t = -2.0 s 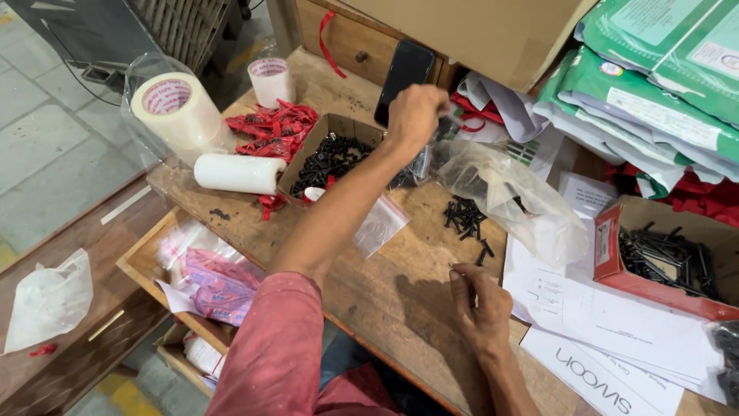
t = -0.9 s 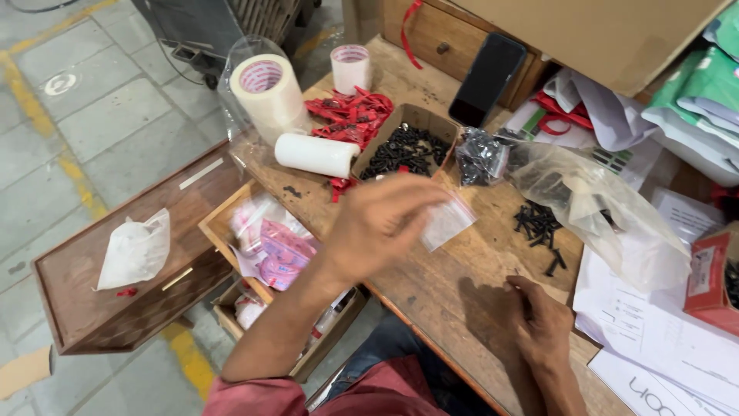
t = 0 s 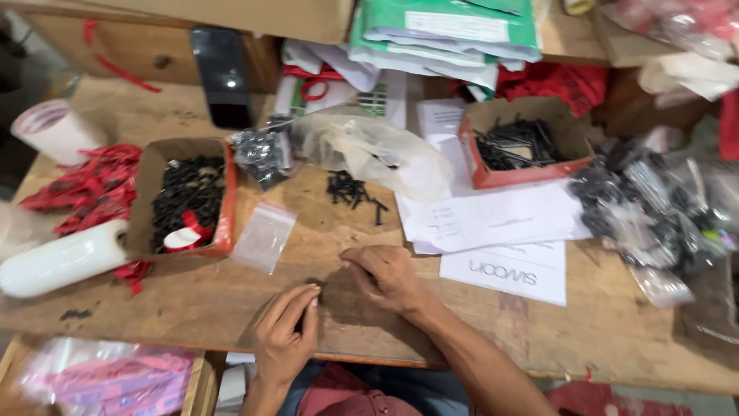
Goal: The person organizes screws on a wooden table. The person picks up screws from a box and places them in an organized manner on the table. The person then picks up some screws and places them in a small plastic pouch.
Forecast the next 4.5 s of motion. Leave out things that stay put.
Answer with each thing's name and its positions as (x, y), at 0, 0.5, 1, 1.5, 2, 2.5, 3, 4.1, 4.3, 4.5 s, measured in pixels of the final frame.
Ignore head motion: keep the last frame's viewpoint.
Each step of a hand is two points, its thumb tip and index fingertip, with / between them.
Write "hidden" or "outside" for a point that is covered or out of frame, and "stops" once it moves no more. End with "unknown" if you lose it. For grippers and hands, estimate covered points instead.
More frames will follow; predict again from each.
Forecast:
black screw: hidden hidden hidden hidden hidden hidden (368, 215) (336, 266) stops
left hand: (312, 301)/(314, 289) (319, 297)/(322, 287) (320, 294)/(323, 285) (311, 303)/(312, 294) (311, 304)/(311, 291) (309, 259)/(311, 248) (312, 259)/(313, 246) (331, 274)/(327, 262) stops

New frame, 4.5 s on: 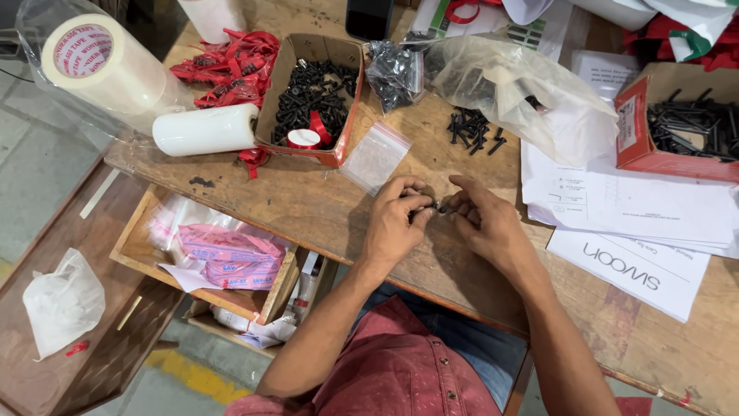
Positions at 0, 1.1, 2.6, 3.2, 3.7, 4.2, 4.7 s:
black screw: hidden hidden (436, 240) (419, 220) stops
left hand: (432, 214)/(431, 201) (429, 214)/(428, 199) (434, 246)/(432, 232) (430, 226)/(421, 196) (420, 229)/(407, 192) (402, 225)/(393, 198) (416, 255)/(415, 243)
right hand: (461, 216)/(457, 177) (457, 221)/(459, 209) (447, 251)/(447, 233) (479, 236)/(480, 225) (488, 209)/(483, 193) (500, 164)/(482, 159) (431, 254)/(432, 236)

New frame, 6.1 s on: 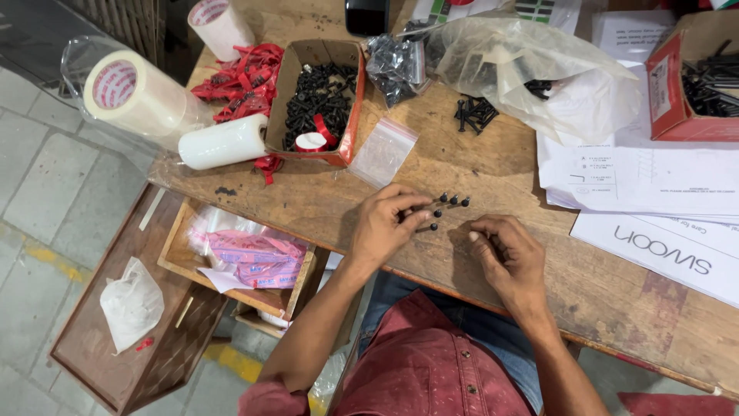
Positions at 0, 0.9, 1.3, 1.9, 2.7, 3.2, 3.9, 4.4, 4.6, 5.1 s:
black screw: hidden hidden hidden (480, 123) (437, 257) (434, 245) (429, 229) stops
left hand: (430, 217)/(429, 203) (430, 242)/(427, 222) (429, 230)/(428, 217) (417, 223)/(419, 212) (427, 266)/(425, 251) (424, 237)/(421, 225) (436, 238)/(427, 225) (433, 240)/(426, 224) (429, 243)/(421, 220) (407, 239)/(411, 230)
right hand: (472, 238)/(472, 227) (471, 238)/(471, 227) (473, 238)/(472, 229) (474, 136)/(482, 117) (441, 263)/(441, 250) (466, 248)/(465, 238) (469, 249)/(468, 240) (468, 249)/(467, 240) (484, 239)/(483, 228) (483, 122)/(481, 110)

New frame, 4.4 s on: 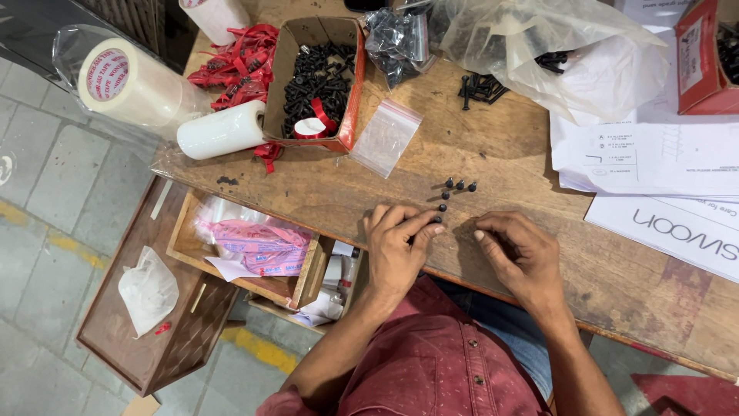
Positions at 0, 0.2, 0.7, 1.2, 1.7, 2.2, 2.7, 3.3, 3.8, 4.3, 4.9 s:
black screw: (472, 187) (472, 187) (472, 187) (472, 187) (472, 187) (472, 187) (477, 187) (452, 210) (442, 211) stops
black screw: hidden hidden (487, 102) (470, 154) (453, 205) (450, 200) stops
black screw: hidden hidden hidden hidden hidden hidden hidden hidden hidden (449, 113) (497, 189)
left hand: (443, 230)/(434, 213) (438, 233)/(429, 209) (415, 228)/(419, 220) (409, 227)/(417, 216) (408, 227)/(419, 218) (412, 226)/(420, 217) (412, 227)/(419, 219) (415, 227)/(420, 217) (413, 227)/(419, 218) (411, 227)/(417, 220) (406, 227)/(415, 217)
right hand: (479, 238)/(478, 229) (496, 227)/(494, 216) (495, 104)/(493, 90) (511, 129)/(510, 123) (457, 213)/(457, 200) (456, 211)/(459, 197) (465, 197)/(470, 183) (447, 220)/(452, 206) (447, 219)/(462, 204) (449, 121)/(452, 106) (504, 204)/(510, 192)

